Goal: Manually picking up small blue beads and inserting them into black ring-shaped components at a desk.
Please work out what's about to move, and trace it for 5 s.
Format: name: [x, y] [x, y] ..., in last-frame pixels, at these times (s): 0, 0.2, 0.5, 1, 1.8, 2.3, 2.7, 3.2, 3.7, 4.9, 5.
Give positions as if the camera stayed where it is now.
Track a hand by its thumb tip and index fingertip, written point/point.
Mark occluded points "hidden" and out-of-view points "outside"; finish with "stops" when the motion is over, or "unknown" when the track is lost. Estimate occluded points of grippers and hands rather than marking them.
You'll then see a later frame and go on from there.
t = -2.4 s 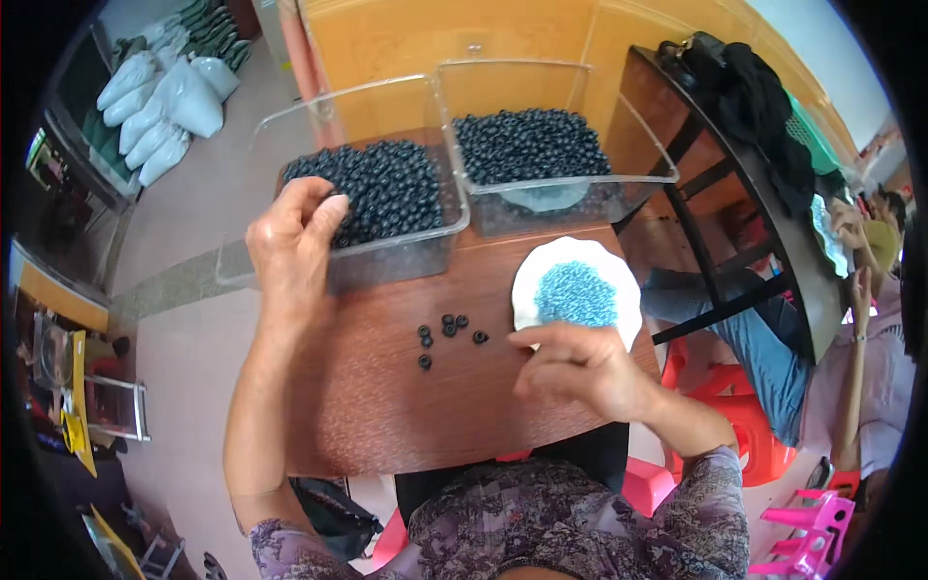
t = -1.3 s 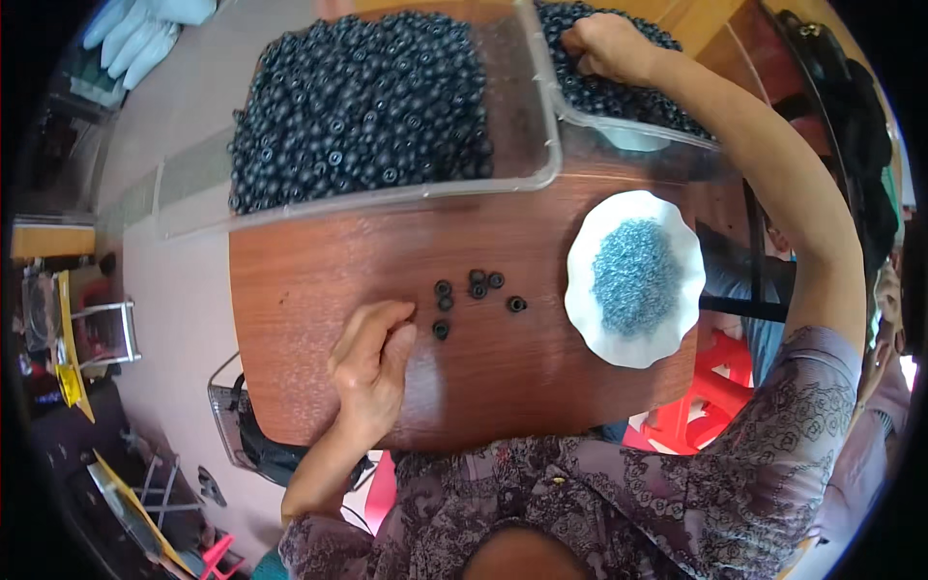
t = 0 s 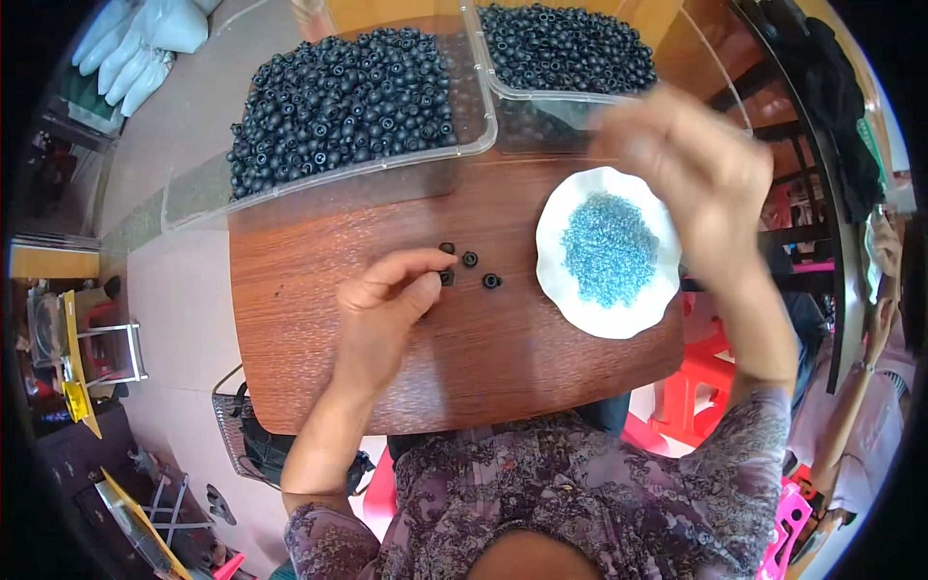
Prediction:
black ring-shaped bead: [447, 277] [466, 297] [480, 323] [493, 360] [492, 364] [466, 338] [473, 339] [492, 351] [486, 343] [498, 346] [496, 345]
left hand: [446, 282]/[445, 256] [455, 300]/[463, 274] [477, 331]/[476, 301] [494, 372]/[484, 343] [492, 369]/[487, 346] [461, 344]/[473, 332] [458, 339]/[476, 333] [482, 349]/[494, 345] [477, 341]/[489, 335] [488, 351]/[492, 333] [485, 350]/[491, 332]
right hand: [624, 140]/[608, 118] [534, 313]/[528, 289] [509, 338]/[514, 313] [514, 366]/[520, 360] [507, 374]/[515, 356] [504, 381]/[510, 375] [495, 426]/[474, 402] [613, 309]/[605, 300] [600, 308]/[600, 303] [516, 357]/[518, 347] [518, 359]/[513, 347]

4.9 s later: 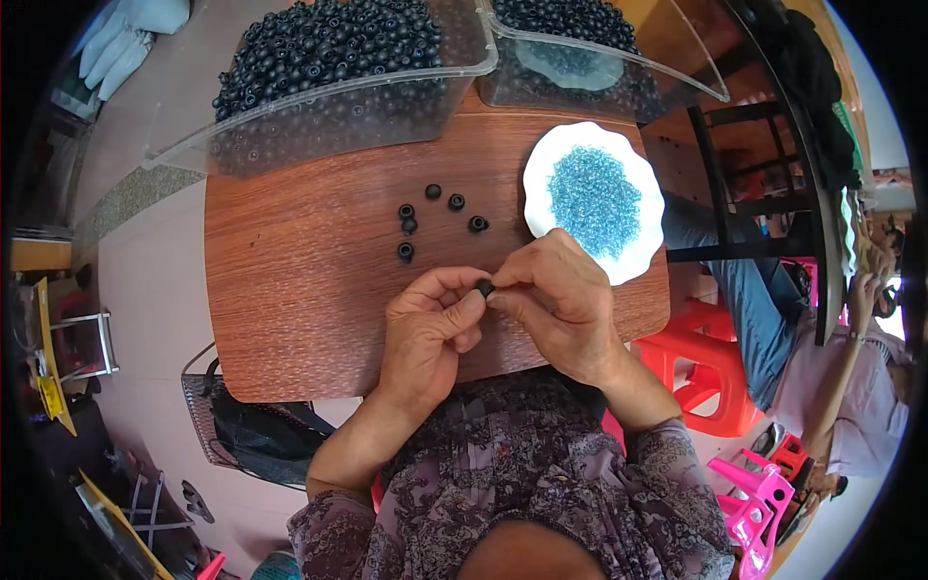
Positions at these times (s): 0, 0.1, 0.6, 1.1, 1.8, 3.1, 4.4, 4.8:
black ring-shaped bead: [484, 287] [483, 287] [445, 257] [437, 257] [471, 282] [475, 287] stops
small black insert plug: hidden hidden [452, 295] [467, 288] [490, 276] [485, 287] hidden hidden
left hand: [475, 293]/[478, 275] [472, 292]/[477, 274] [427, 261]/[453, 251] [421, 262]/[451, 247] [461, 287]/[466, 268] [471, 294]/[470, 275] [467, 289]/[477, 283] [457, 286]/[472, 281]
right hand: [505, 297]/[508, 282] [506, 299]/[503, 281] [497, 302]/[490, 280] [468, 312]/[455, 282] [496, 294]/[495, 266] [490, 293]/[489, 275] [486, 302]/[496, 265] [476, 298]/[485, 271]

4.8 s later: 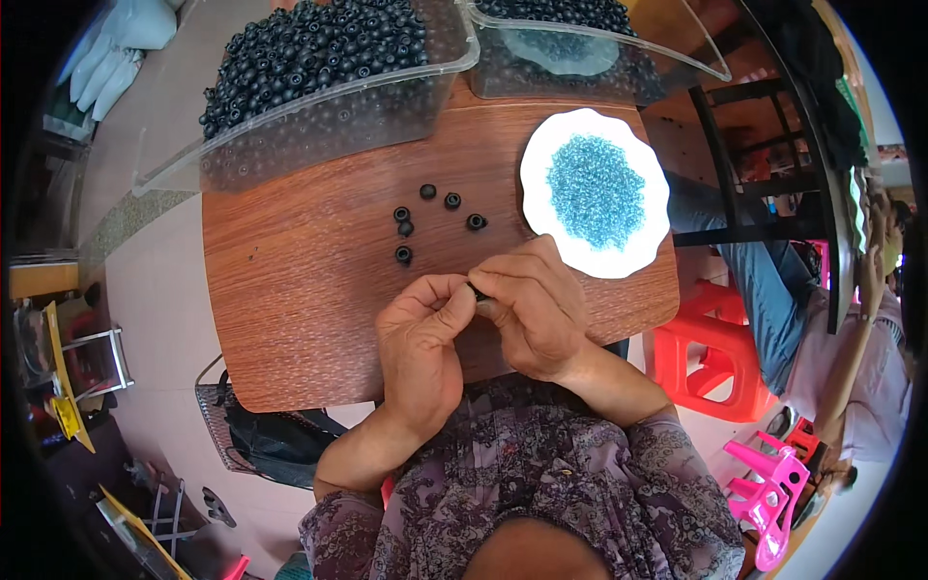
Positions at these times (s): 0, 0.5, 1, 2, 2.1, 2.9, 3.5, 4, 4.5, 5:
black ring-shaped bead: [477, 291] [406, 207] [290, 72] hidden hidden hidden hidden hidden hidden hidden
black ring-shaped bead: [452, 200] [452, 200] [452, 200] [452, 200] [452, 200] [452, 200] [451, 197] [472, 231] [486, 273] [496, 278]
left hand: [456, 288]/[471, 281] [457, 282]/[458, 278] [310, 79]/[293, 58] [374, 168]/[375, 133] [380, 183]/[381, 151] [405, 216]/[410, 190] [445, 213]/[455, 191] [463, 230]/[463, 209] [482, 284]/[481, 253] [482, 286]/[504, 264]
right hand: [476, 298]/[483, 271] [477, 295]/[472, 271] [581, 225]/[592, 191] [575, 18]/[558, 7] [566, 24]/[548, 14] [516, 36]/[501, 45] outside [505, 244]/[503, 211] [506, 281]/[509, 254] [505, 283]/[501, 257]

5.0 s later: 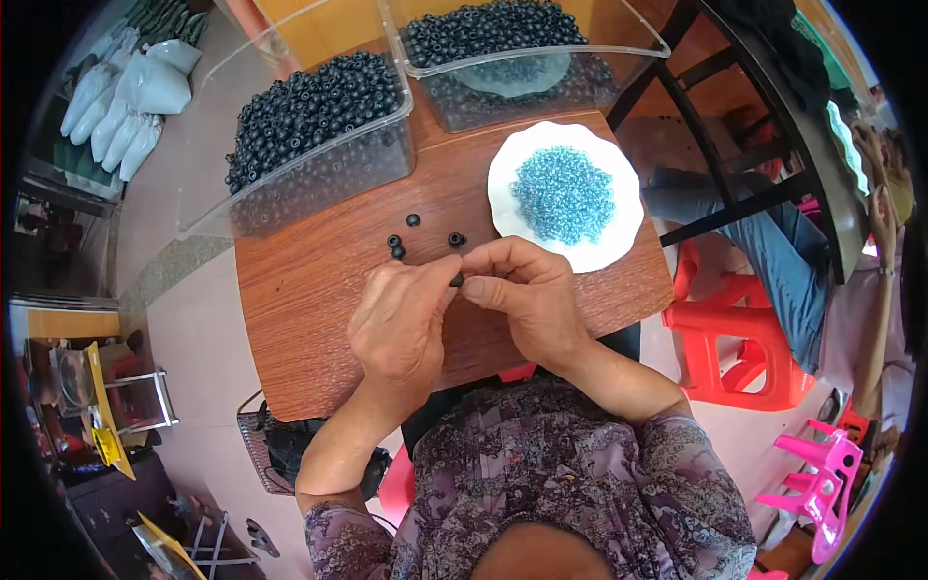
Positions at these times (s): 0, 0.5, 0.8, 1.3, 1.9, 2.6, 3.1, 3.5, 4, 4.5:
black ring-shaped bead: [457, 280] [456, 284] [452, 284] [417, 270] [432, 276] [453, 280] [453, 279] [451, 280] [450, 282] [459, 284]
left hand: [446, 287]/[454, 264] [445, 290]/[452, 270] [441, 289]/[449, 269] [416, 273]/[416, 262] [418, 278]/[434, 269] [443, 281]/[454, 272] [443, 279]/[454, 270] unknown
right hand: [470, 284]/[464, 263] [468, 287]/[466, 275] [465, 284]/[465, 272] [463, 299]/[463, 287] [538, 277]/[535, 263] [556, 244]/[548, 231] [562, 246]/[550, 235] [568, 253]/[559, 245] [568, 255]/[563, 249] [522, 274]/[523, 262]

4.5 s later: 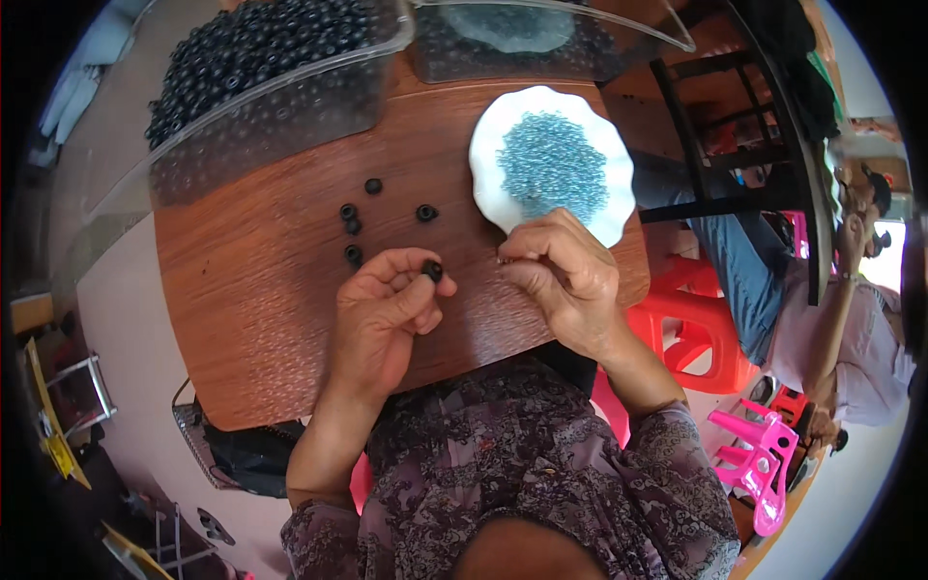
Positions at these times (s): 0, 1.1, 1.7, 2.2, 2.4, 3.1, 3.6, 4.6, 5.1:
black ring-shaped bead: [432, 270] [423, 270] [395, 250] [402, 253] [404, 259] [429, 275] [433, 277] [441, 275] [427, 265]
left hand: [422, 273]/[430, 259] [412, 272]/[430, 259] [379, 253]/[399, 233] [385, 259]/[405, 238] [389, 265]/[404, 246] [422, 284]/[423, 260] [427, 285]/[430, 265] [418, 278]/[432, 271] [401, 267]/[423, 260]
right hand: [510, 263]/[516, 251] [479, 268]/[479, 266] [440, 302]/[410, 276] [442, 308]/[419, 292] [451, 289]/[449, 269] [453, 274]/[449, 258] [454, 279]/[449, 265] [450, 280]/[448, 255] [440, 274]/[438, 248]

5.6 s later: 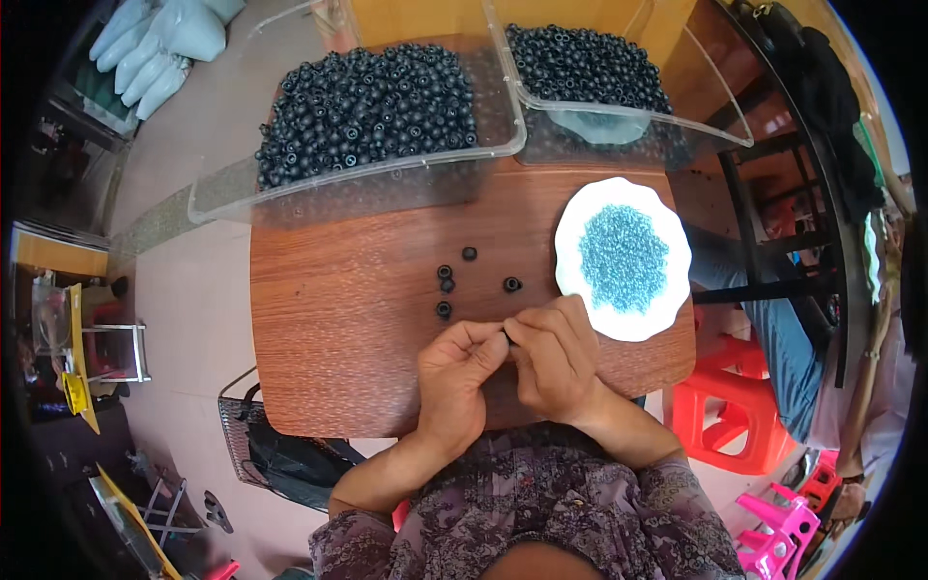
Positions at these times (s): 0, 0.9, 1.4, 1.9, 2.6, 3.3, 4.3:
black ring-shaped bead: [512, 284] [512, 284] [512, 284] [512, 284] [505, 301] [497, 318] [487, 321]
left hand: [495, 335]/[503, 329] [496, 330]/[498, 321] [493, 329]/[497, 317] [496, 345]/[493, 333] [319, 101]/[310, 46] [498, 324]/[502, 312] [473, 315]/[493, 318]
right hand: [517, 337]/[518, 322] [518, 332]/[520, 311] [512, 338]/[515, 309] [511, 351]/[511, 327] [529, 288]/[513, 274] [523, 327]/[521, 314] [501, 382]/[487, 359]

